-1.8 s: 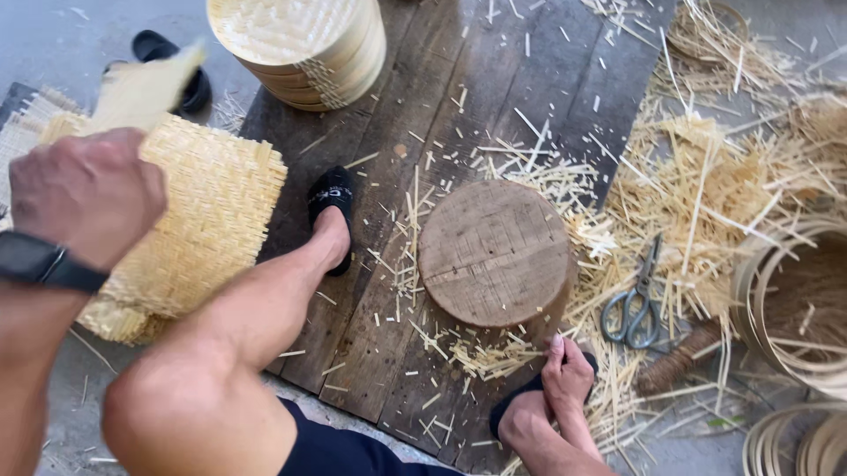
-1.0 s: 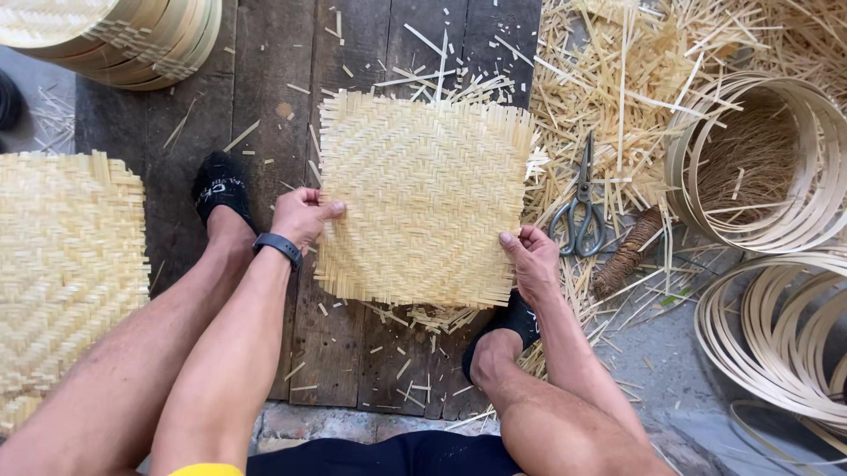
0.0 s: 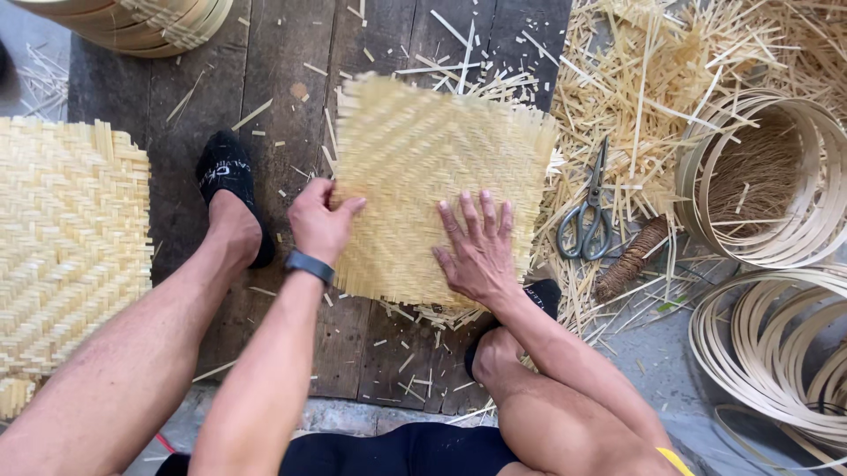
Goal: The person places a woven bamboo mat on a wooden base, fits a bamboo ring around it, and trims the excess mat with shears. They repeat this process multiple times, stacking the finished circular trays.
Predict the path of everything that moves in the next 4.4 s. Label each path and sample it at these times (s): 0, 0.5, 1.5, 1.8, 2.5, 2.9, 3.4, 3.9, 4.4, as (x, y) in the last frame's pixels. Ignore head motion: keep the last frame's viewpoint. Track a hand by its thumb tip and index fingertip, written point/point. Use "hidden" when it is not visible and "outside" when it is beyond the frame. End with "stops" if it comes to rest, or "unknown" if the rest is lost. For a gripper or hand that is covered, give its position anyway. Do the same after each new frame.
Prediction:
woven bamboo mat: (439, 193) (416, 190) (431, 201) stops
thin bamboo ring: hidden hidden (566, 240) (530, 219) (493, 250) (491, 222) (439, 199) (430, 203) (434, 204)
left hand: (363, 197)/(344, 189) (349, 192)/(333, 179) (388, 84)/(442, 118) (333, 170)/(358, 202) (330, 177)/(338, 225) (319, 177)/(334, 222) (334, 176)/(329, 165) (338, 193)/(337, 182) (344, 198)/(337, 185)
right hand: (437, 249)/(445, 201) (673, 183)/(710, 171) (773, 296)/(755, 274) (765, 222)/(686, 226) (721, 203)/(700, 257) (699, 205)/(660, 252) (547, 210)/(553, 199) (520, 212)/(524, 200) (524, 215)/(525, 204)

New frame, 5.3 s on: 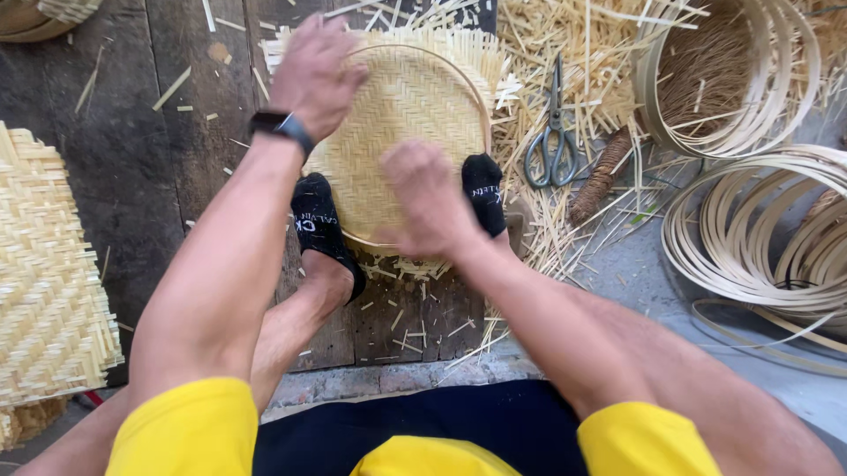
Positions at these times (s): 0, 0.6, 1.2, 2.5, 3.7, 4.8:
woven bamboo mat: (400, 132) (398, 143) (398, 138) (413, 130) (392, 93) (392, 156)
thin bamboo ring: (397, 145) (405, 145) (399, 144) (404, 138) (396, 131) (384, 159)
round wooden base: hidden hidden hidden hidden (394, 132) (384, 162)
metal shears: (553, 132) (553, 132) (553, 132) (553, 132) (553, 132) (506, 157)
left hand: (366, 66)/(354, 33) (398, 43)/(400, 45) (392, 26)/(380, 44) (319, 82)/(308, 89) (240, 72)/(294, 86) (434, 182)/(414, 120)
right hand: (386, 233)/(397, 160) (396, 117)/(399, 83) (466, 47)/(453, 76) (416, 214)/(399, 172) (514, 108)/(477, 117) (502, 181)/(525, 158)

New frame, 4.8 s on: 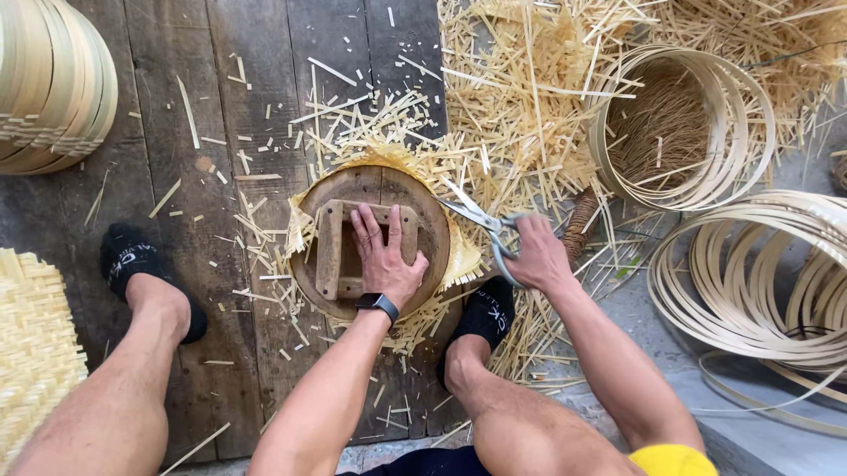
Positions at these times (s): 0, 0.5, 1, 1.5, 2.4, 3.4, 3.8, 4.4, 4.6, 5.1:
woven bamboo mat: (377, 238) (372, 245) (375, 256) (369, 256) (370, 259) (365, 261) (362, 262) (352, 259) (350, 255) (358, 253)
thin bamboo ring: (371, 241) (369, 249) (373, 255) (368, 256) (370, 259) (369, 264) (368, 263) (354, 265) (353, 262) (359, 258)
round wooden base: (371, 243) (369, 250) (372, 255) (368, 256) (370, 259) (369, 264) (368, 263) (354, 265) (353, 262) (359, 258)
metal shears: (490, 225) (470, 213) (446, 203) (439, 201) (437, 199) (440, 207) (430, 202) (455, 216) (444, 204) (437, 213)
left hand: (422, 254)/(393, 204) (415, 274)/(403, 216) (404, 292)/(414, 235) (423, 263)/(371, 226) (403, 307)/(390, 241) (419, 282)/(379, 220) (416, 292)/(390, 224) (391, 313)/(390, 244) (414, 263)/(357, 236) (419, 283)/(381, 235)
right hand: (488, 247)/(511, 222) (481, 222)/(503, 216) (469, 222)/(492, 205) (478, 222)/(489, 207) (480, 210)/(481, 203) (481, 211)/(480, 208) (465, 212)/(471, 197) (471, 223)/(477, 214) (467, 229)/(472, 199) (461, 220)/(475, 194)

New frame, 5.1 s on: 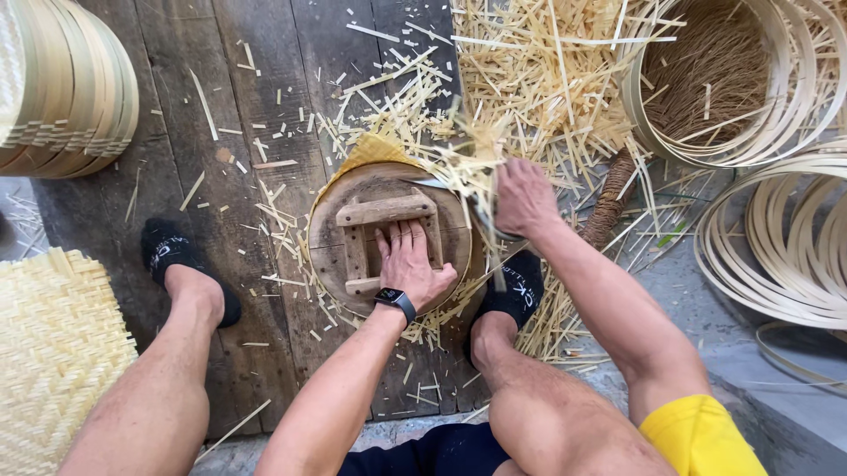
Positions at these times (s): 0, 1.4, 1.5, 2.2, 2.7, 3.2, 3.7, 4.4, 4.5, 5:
woven bamboo mat: (388, 235) (392, 240) (393, 242) (392, 246) (402, 251) (396, 249) (402, 243) (410, 211) (411, 213) (410, 171)
thin bamboo ring: (389, 241) (392, 240) (393, 242) (392, 246) (402, 251) (396, 249) (402, 243) (410, 211) (411, 213) (417, 176)
round wooden base: (389, 241) (391, 241) (392, 243) (392, 248) (405, 250) (400, 248) (400, 246) (406, 217) (406, 220) (398, 228)
metal shears: (470, 192) (459, 184) (462, 180) (503, 166) (537, 164) (521, 165) stops
left hand: (450, 266)/(411, 217) (411, 307)/(422, 244) (408, 308)/(423, 246) (389, 310)/(422, 269) (433, 169)/(431, 164) (424, 165)/(422, 162) (337, 206)/(330, 210) (387, 289)/(381, 287) (382, 278)/(384, 282) (361, 283)/(343, 231)
right hand: (495, 199)/(510, 171) (493, 198)/(511, 173) (501, 195)/(505, 173) (519, 181)/(538, 189) (513, 218)/(529, 207) (468, 235)/(475, 238) (475, 245)/(480, 236) (480, 237)/(484, 240) (481, 230)/(496, 221) (459, 183)/(431, 164)

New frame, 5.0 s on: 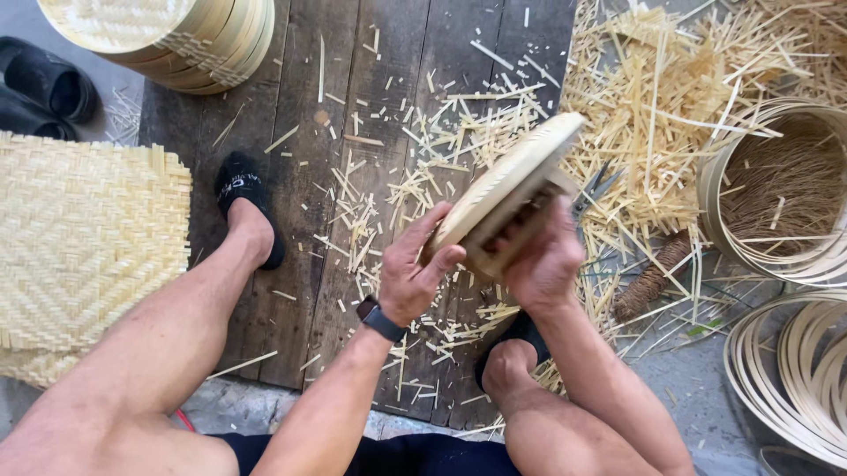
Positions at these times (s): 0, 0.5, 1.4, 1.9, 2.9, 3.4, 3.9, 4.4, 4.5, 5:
woven bamboo mat: (503, 181) (417, 138) (481, 163) outside outside stops
woven bamboo mat: (82, 241) (82, 241) (82, 241) (82, 241) (82, 241) outside outside (460, 215) stops
thin bamboo ring: (507, 188) (418, 137) (481, 163) outside outside stops
round wooden base: (519, 212) (510, 239) (452, 208) stops
left hand: (457, 253)/(444, 207) (303, 94)/(325, 113) (449, 259)/(470, 238) (173, 11)/outside (221, 168)/(117, 98) outside outside (467, 319)/(469, 302) (438, 257)/(430, 247) (392, 208)/(377, 207)
right hand: (565, 198)/(525, 181) (576, 264)/(526, 252) (542, 283)/(533, 290) (544, 278)/(537, 283) (546, 282)/(539, 286) (546, 285)/(538, 288) (539, 279)/(532, 282) (544, 244)/(547, 234) (541, 243)/(546, 234) (492, 251)/(518, 208)

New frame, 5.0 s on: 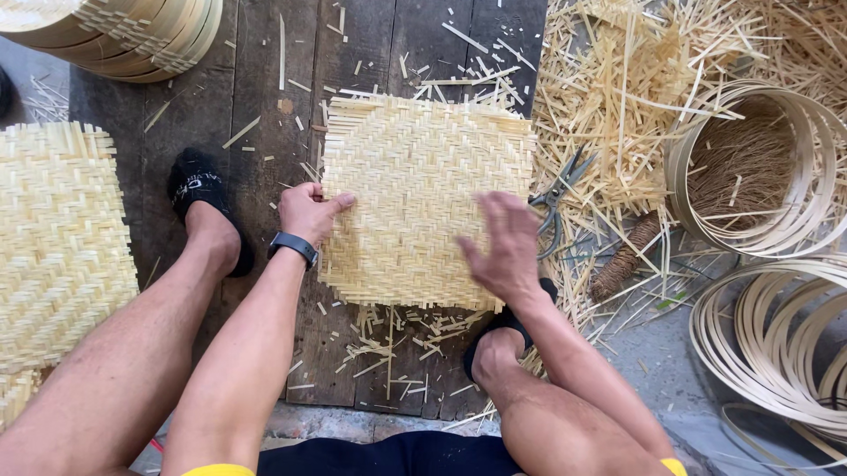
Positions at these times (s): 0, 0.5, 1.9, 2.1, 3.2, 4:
woven bamboo mat: (426, 202) (487, 227) (415, 183) (432, 192) stops
thin bamboo ring: hidden hidden outside outside (481, 339) (493, 279)
left hand: (351, 199)/(334, 198) (458, 274)/(455, 280) (353, 175)/(310, 151) (388, 153)/(334, 108) (406, 180)/(448, 243) (343, 164)/(401, 219)
right hand: (457, 239)/(482, 194) (428, 258)/(437, 212) (784, 232)/(795, 241) (812, 236)/(793, 249) (455, 307)/(496, 231) (610, 214)/(645, 149)

